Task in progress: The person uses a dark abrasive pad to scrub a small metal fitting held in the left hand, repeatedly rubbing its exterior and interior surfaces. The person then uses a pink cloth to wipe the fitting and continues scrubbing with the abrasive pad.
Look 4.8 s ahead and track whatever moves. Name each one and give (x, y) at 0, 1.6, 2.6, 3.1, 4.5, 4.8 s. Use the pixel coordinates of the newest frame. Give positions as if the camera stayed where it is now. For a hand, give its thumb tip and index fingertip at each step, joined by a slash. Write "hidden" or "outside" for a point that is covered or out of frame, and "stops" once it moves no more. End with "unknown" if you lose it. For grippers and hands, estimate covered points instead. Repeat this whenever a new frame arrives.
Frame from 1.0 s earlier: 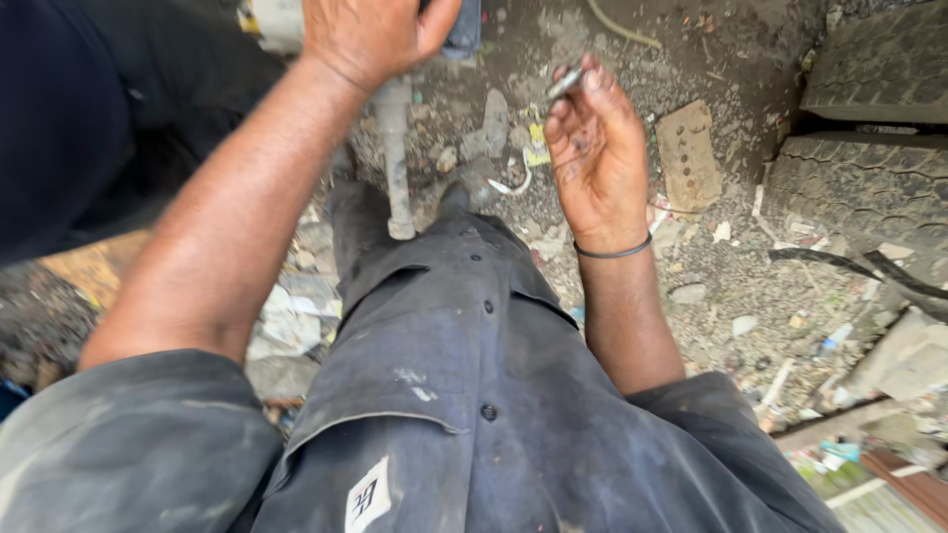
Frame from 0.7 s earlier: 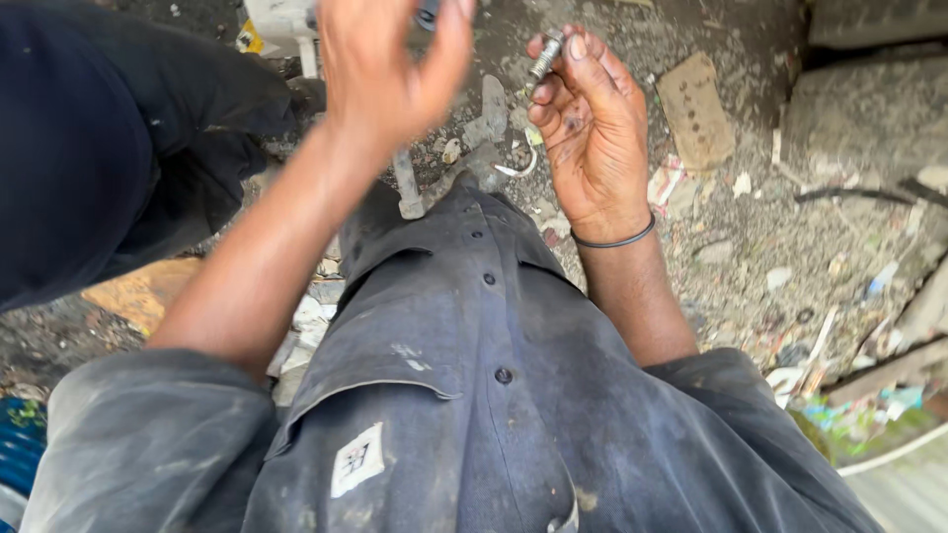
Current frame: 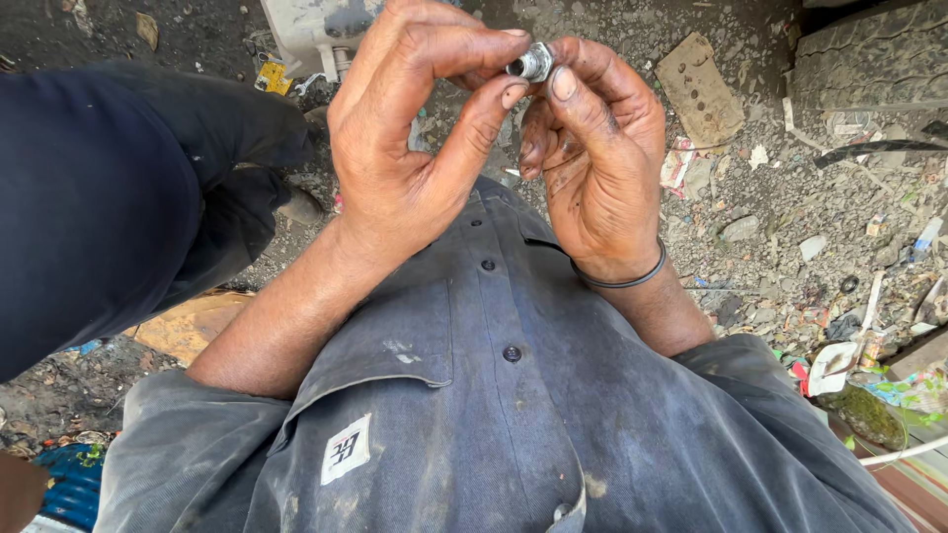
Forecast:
small metal fitting: (530, 64) outside outside (810, 1) (814, 74) (813, 62)
pink cloth: hidden hidden (750, 42) (791, 65) (876, 45) (863, 55)
left hand: (521, 78)/(507, 41) outside outside (783, 11)/outside (776, 83)/(830, 58) (765, 78)/(816, 53)

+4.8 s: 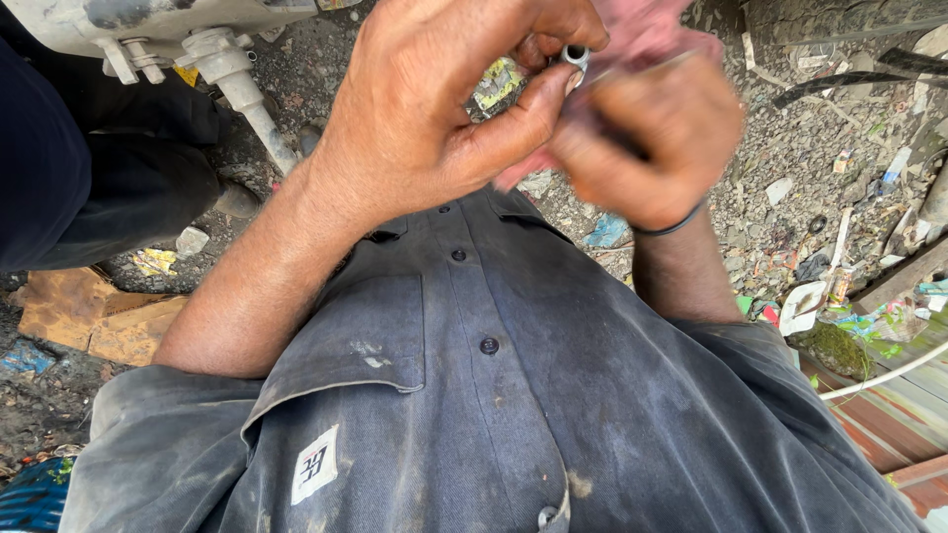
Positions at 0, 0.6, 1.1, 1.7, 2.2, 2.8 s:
small metal fitting: (575, 58) (580, 72) (557, 102) (568, 124) (555, 114) outside
pink cloth: (630, 44) (431, 280) (443, 284) (443, 284) (443, 284) (82, 109)
left hand: (533, 78)/(565, 48) (537, 88)/(557, 58) (535, 124)/(527, 92) (559, 152)/(539, 131) (538, 151)/(506, 125) (77, 108)/(47, 95)
right hand: (533, 114)/(557, 119) (491, 262)/(454, 248) (587, 125)/(579, 88) (600, 132)/(561, 119) (590, 121)/(553, 106) outside

